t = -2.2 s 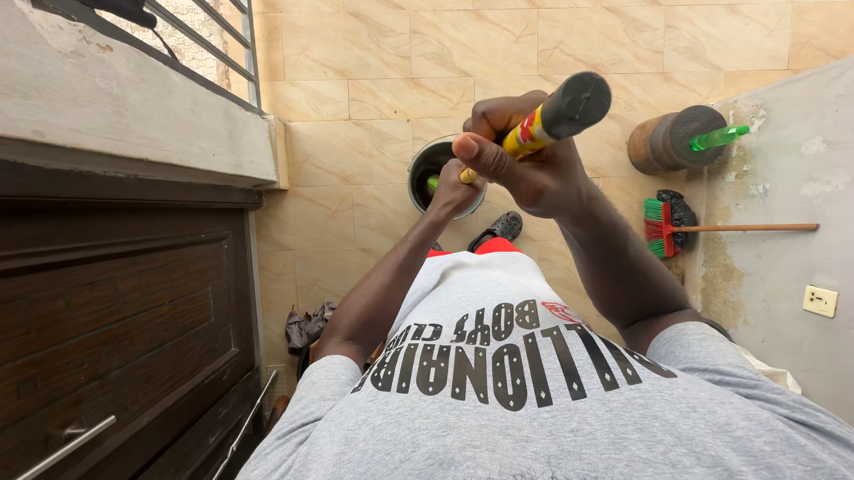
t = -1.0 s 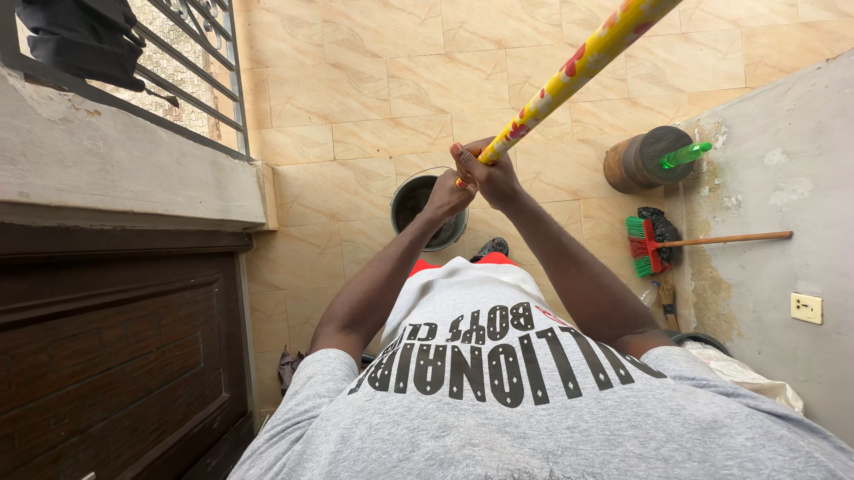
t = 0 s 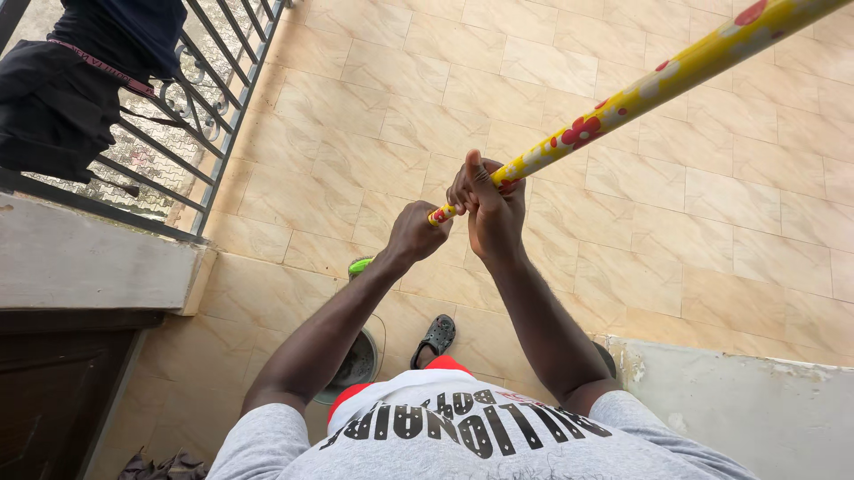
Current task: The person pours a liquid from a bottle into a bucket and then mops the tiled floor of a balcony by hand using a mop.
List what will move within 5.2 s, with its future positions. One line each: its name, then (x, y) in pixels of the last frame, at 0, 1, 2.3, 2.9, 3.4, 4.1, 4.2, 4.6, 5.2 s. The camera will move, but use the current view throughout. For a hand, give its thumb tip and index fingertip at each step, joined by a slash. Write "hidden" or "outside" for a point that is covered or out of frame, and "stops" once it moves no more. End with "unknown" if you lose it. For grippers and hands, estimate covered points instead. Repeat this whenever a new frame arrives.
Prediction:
string mop with yellow floral handle: (444, 213) (396, 93) outside outside outside outside outside outside outside
left hand: (446, 218)/(434, 231) (419, 131)/(406, 135) outside outside outside (272, 5)/(263, 4) (279, 0)/(267, 2) outside outside
right hand: (477, 152)/(481, 195) (361, 79)/(395, 86) outside outside outside outside outside outside outside

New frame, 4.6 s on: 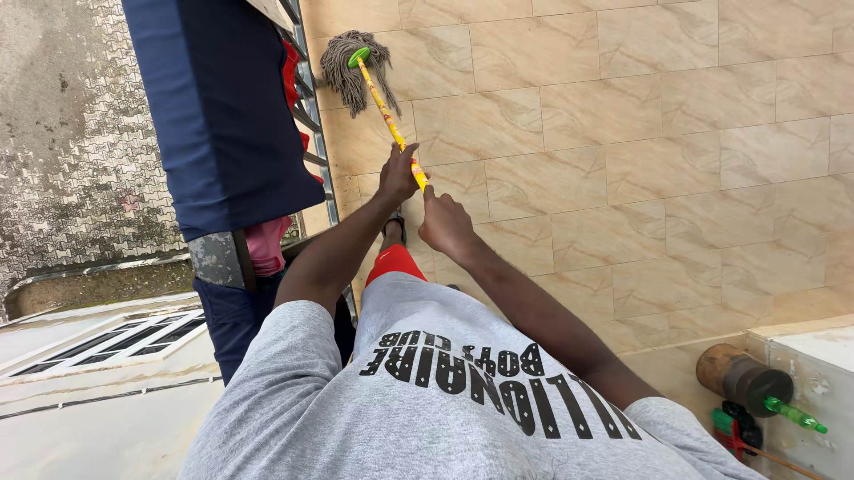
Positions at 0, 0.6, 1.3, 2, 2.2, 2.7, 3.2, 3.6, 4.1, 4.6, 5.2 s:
string mop with yellow floral handle: (398, 137) (386, 24) outside outside outside outside outside outside outside outside outside
left hand: (426, 176)/(415, 143) (438, 90)/(431, 58) outside outside outside outside outside outside outside outside outside
right hand: (429, 223)/(431, 187) (428, 105)/(428, 72) outside outside outside outside outside outside outside outside outside

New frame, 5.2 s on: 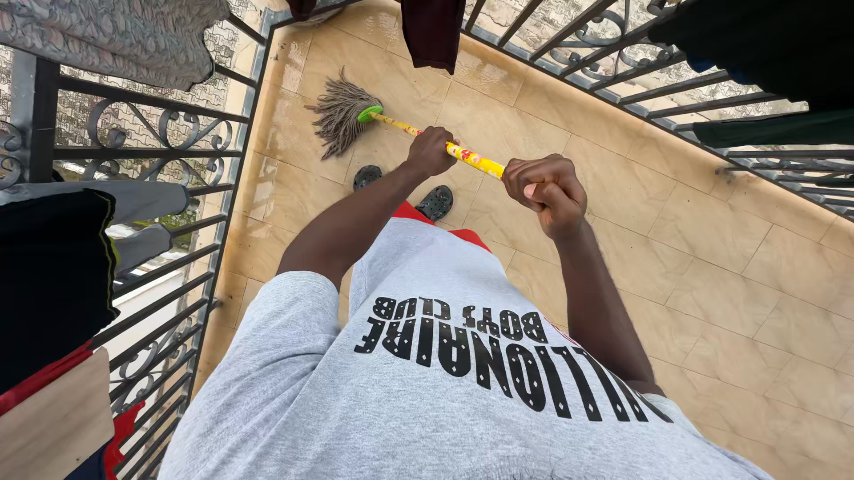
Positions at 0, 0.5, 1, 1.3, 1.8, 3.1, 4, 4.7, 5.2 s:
string mop with yellow floral handle: (447, 147) (523, 249) (412, 309) (376, 339) (487, 424) (265, 462) outside outside outside
left hand: (458, 151)/(452, 145) (545, 250)/(539, 240) (431, 287)/(423, 278) (393, 310)/(384, 306) (495, 374)/(485, 369) (304, 397)/(298, 397) outside outside outside
right hand: (534, 198)/(550, 202) (540, 318)/(548, 336) (456, 435)/(463, 432) (429, 433)/(442, 430) outside outside outside outside outside

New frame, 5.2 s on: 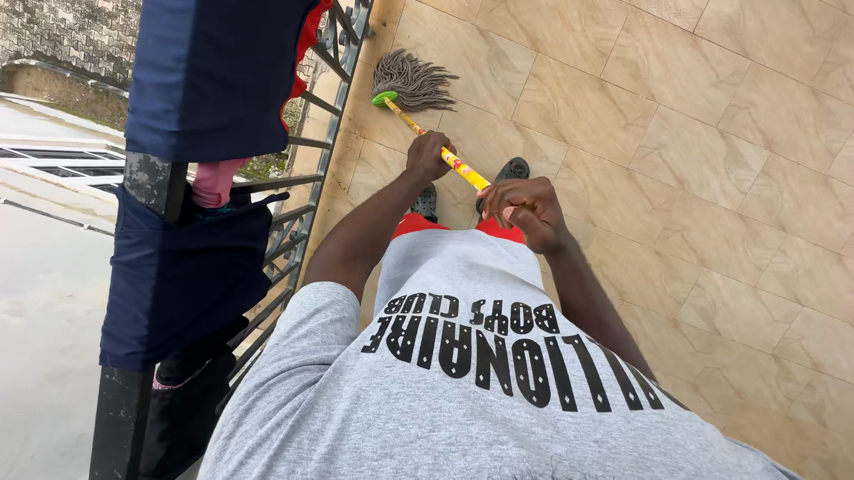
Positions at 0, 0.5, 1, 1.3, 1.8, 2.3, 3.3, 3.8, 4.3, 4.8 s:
string mop with yellow floral handle: (442, 152) (399, 217) (484, 230) (511, 252) (451, 358) (494, 390) (686, 377) (697, 286) (780, 128) (846, 68)
left hand: (457, 153)/(448, 153) (422, 193)/(414, 195) (496, 194)/(485, 195) (527, 222)/(519, 212) (472, 310)/(461, 304) (504, 341)/(496, 336) (668, 360)/(651, 353) (672, 281)/(659, 275) (702, 201)/(735, 162) (757, 162)/(806, 117)
right hand: (513, 218)/(512, 226) (470, 254)/(480, 255) (557, 298)/(571, 286) (557, 314)/(576, 320) (491, 458)/(513, 448) outside outside/(715, 475) (706, 370)/(697, 351) (722, 207)/(749, 188) (835, 150)/(838, 129)

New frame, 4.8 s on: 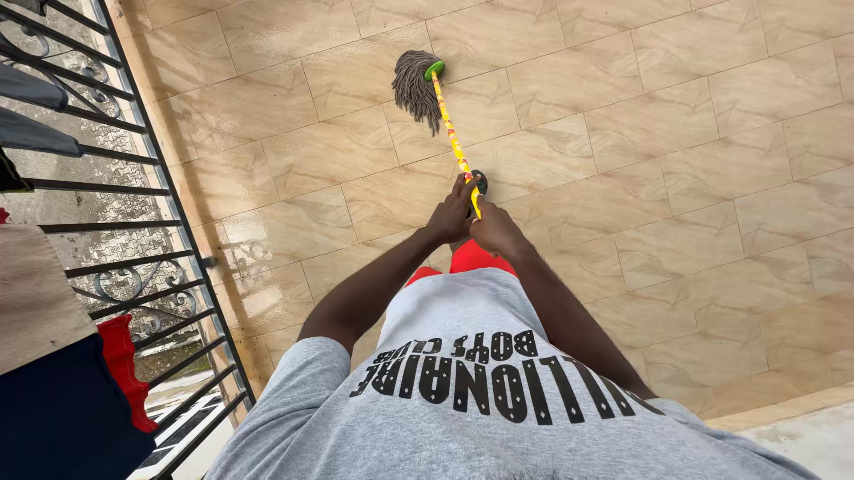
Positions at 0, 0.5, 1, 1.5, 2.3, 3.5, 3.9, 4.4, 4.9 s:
string mop with yellow floral handle: (455, 144) (461, 13) outside outside outside outside outside outside outside
left hand: (478, 223)/(477, 176) (485, 89)/(479, 40) outside outside outside outside outside outside outside
right hand: (477, 222)/(481, 193) (488, 66)/(485, 46) outside outside outside outside outside outside outside

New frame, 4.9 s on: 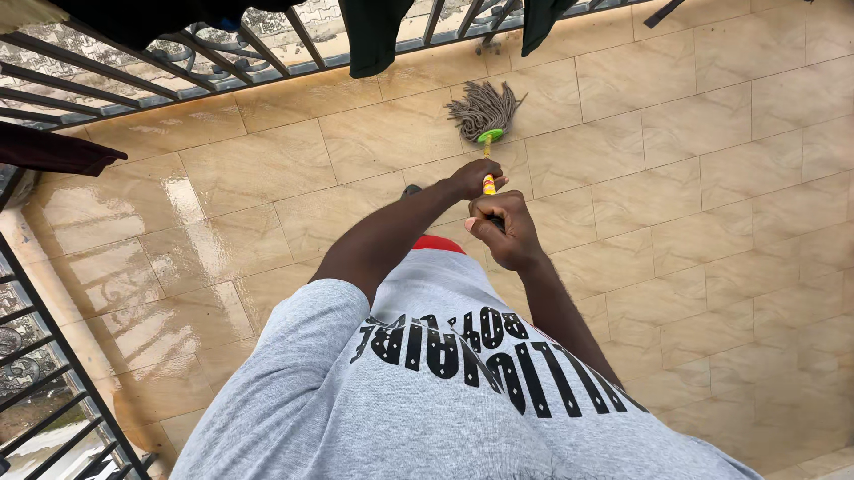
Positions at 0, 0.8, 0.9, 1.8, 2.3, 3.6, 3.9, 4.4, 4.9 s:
string mop with yellow floral handle: (488, 176) (363, 341) (369, 351) (627, 354) (551, 420) (635, 468) (667, 458) (639, 453) (594, 462)
left hand: (512, 181)/(499, 183) (381, 311)/(373, 313) (385, 317)/(376, 321) (630, 326)/(617, 320) (539, 371)/(533, 366) (612, 417)/(601, 413) (646, 427)/(637, 416) (615, 423)/(595, 407) (585, 438)/(567, 427)
right hand: (471, 224)/(492, 231) (428, 401)/(439, 390) (433, 401)/(438, 395) (670, 431)/(683, 442) outside outside outside outside outside

